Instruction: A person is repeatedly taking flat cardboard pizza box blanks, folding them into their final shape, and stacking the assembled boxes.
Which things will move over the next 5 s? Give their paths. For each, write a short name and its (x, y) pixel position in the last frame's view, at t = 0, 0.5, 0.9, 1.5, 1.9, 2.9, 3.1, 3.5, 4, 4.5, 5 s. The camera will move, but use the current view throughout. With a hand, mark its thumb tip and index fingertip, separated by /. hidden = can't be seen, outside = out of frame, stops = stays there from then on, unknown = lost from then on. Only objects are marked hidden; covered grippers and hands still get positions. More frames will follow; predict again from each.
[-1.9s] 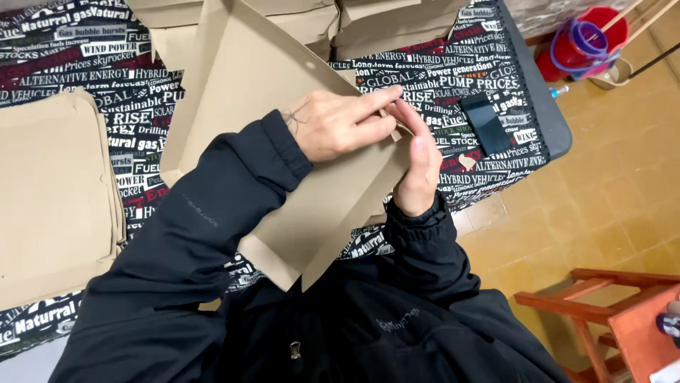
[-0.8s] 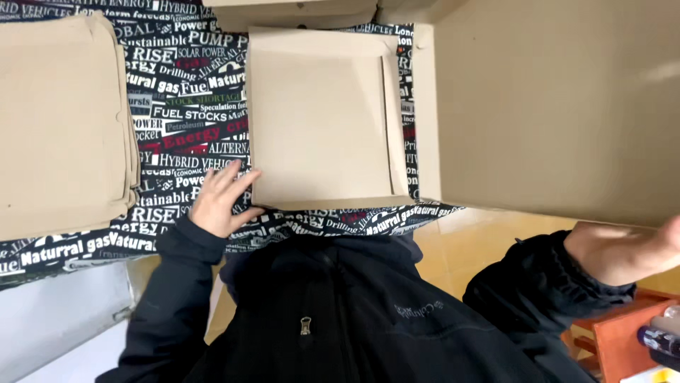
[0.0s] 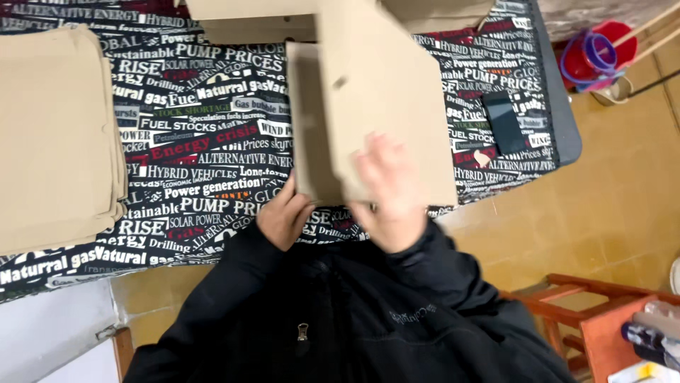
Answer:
brown cardboard pizza box lid: (385, 112) (374, 129) (376, 127) (365, 135) (362, 140) outside outside outside hidden hidden hidden
brown cardboard pizza box base: (313, 122) (369, 50) (369, 50) (371, 49) (373, 50) hidden hidden hidden hidden hidden hidden
brown cardboard pizza box lid: (51, 138) (51, 138) (51, 138) (51, 138) (51, 138) (51, 138) (51, 138) (51, 138) (51, 138) (51, 138) (31, 159)
left hand: (311, 204)/(311, 200) (293, 209)/(286, 174) (265, 178)/(265, 154) (309, 51)/(288, 59) (313, 61)/(290, 65) outside unknown
right hand: (347, 182)/(354, 153) (297, 197)/(293, 175) (298, 216)/(295, 178) (433, 189)/(443, 186) (428, 193)/(442, 178) (642, 100)/(671, 73) outside outside unknown

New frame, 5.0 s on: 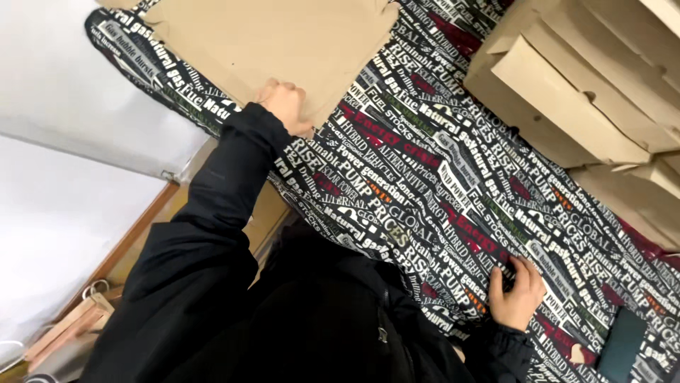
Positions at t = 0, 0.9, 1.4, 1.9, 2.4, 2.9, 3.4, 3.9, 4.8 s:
brown cardboard pizza box lid: (271, 43) (423, 179) (440, 187) (443, 190) (444, 186) (458, 194) (453, 205) (486, 233) (480, 223)
left hand: (310, 124)/(298, 105) (404, 295)/(407, 293) (394, 290)/(390, 289) (398, 291)/(395, 288) (399, 290)/(396, 287) (405, 289)/(395, 287) (395, 301)/(385, 288) (377, 250)/(371, 244) (386, 230)/(385, 224)
right hand: (494, 268)/(511, 258) (510, 212)/(521, 208) (524, 225)/(532, 214) (549, 217)/(532, 200) (532, 211)/(524, 193) (543, 227)/(536, 213) (513, 280)/(522, 265) (471, 331)/(476, 335) (489, 321)/(486, 320)

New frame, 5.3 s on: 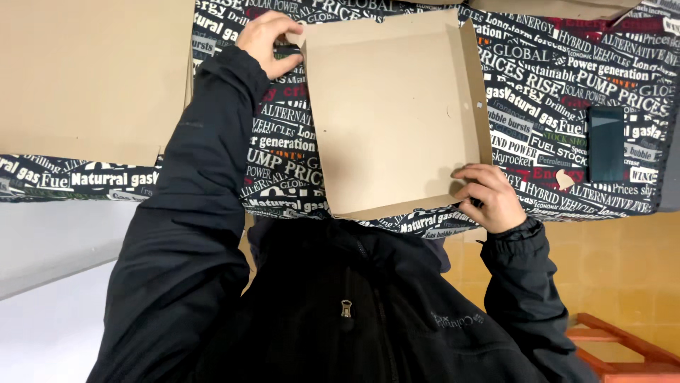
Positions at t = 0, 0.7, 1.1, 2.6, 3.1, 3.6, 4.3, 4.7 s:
brown cardboard pizza box lid: (393, 115) (393, 116) (391, 123) (493, 123) stops
brown cardboard pizza box base: (90, 72) (90, 72) (90, 72) (65, 93) (80, 91) (218, 116) (257, 115) (249, 117)
left hand: (301, 53)/(300, 30) (303, 42)/(307, 33) (301, 57)/(298, 44) (189, 111)/(157, 115) (194, 130)/(190, 127) (326, 186)/(318, 144) (190, 209)/(189, 182) (196, 204)/(195, 201)
right hand: (459, 195)/(460, 197) (460, 195)/(458, 197) (465, 192)/(463, 194) (579, 170)/(593, 151) (383, 183)/(380, 160) (329, 194)/(332, 165) (314, 222)/(311, 182) (327, 189)/(320, 185)

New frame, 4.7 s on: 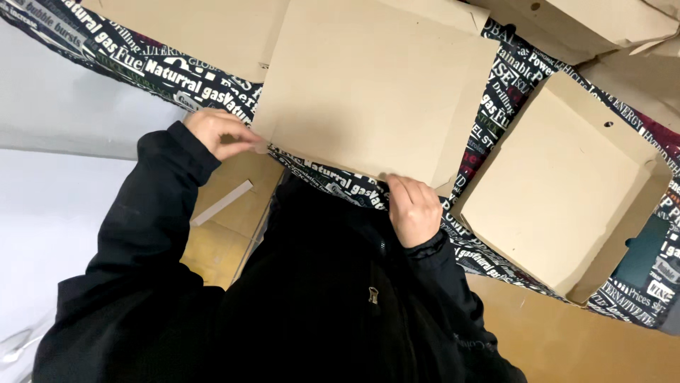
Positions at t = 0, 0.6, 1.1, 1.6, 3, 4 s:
brown cardboard pizza box lid: (563, 186) (563, 186) (563, 186) (563, 186) (620, 210) (627, 187)
brown cardboard pizza box base: (372, 85) (385, 91) (371, 95) (364, 109) (430, 136) (463, 132)
left hand: (256, 144)/(257, 141) (290, 152)/(287, 137) (250, 79)/(255, 72) (275, 96)/(264, 52) (362, 87)/(368, 41) (365, 201)/(367, 176)
right hand: (391, 182)/(386, 176) (387, 181)/(380, 175) (399, 201)/(386, 196) (399, 212)/(389, 200) (535, 290)/(528, 284) (527, 247)/(563, 247)

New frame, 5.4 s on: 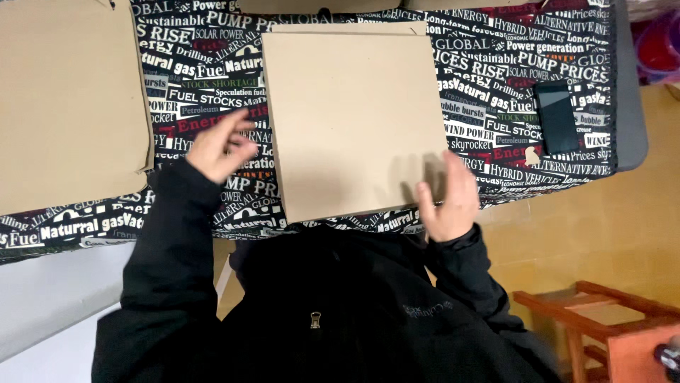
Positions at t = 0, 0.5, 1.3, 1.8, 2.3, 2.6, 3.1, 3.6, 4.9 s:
brown cardboard pizza box lid: (356, 126) (348, 120) (345, 117) (348, 116) (344, 119) (341, 119) (342, 123) (339, 134) (346, 129)
left hand: (257, 150)/(246, 110) outside/(263, 30) (267, 28)/(269, 37) (260, 11)/(270, 26) (254, 12)/(268, 26) (248, 15)/(249, 22) (277, 49)/(268, 42) (276, 45)/(266, 52) (279, 38)/(277, 39)
right hand: (424, 180)/(444, 153) (420, 156)/(436, 144) (429, 153)/(438, 138) (427, 158)/(441, 139) (421, 161)/(431, 142) (422, 161)/(429, 143) (426, 135)/(421, 141) (415, 53)/(426, 60) (419, 53)/(426, 55)

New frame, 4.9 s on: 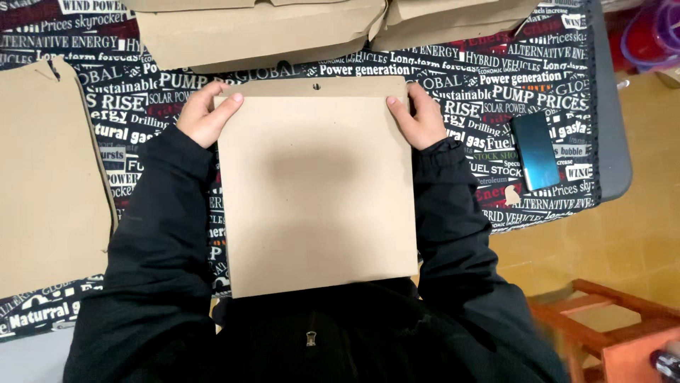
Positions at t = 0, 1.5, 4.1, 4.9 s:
left hand: (238, 96)/(237, 95) (266, 289)/(225, 259) outside (105, 226)/(102, 226)
right hand: (389, 99)/(398, 98) (378, 103)/(379, 99) (422, 196)/(422, 186) (428, 186)/(432, 181)

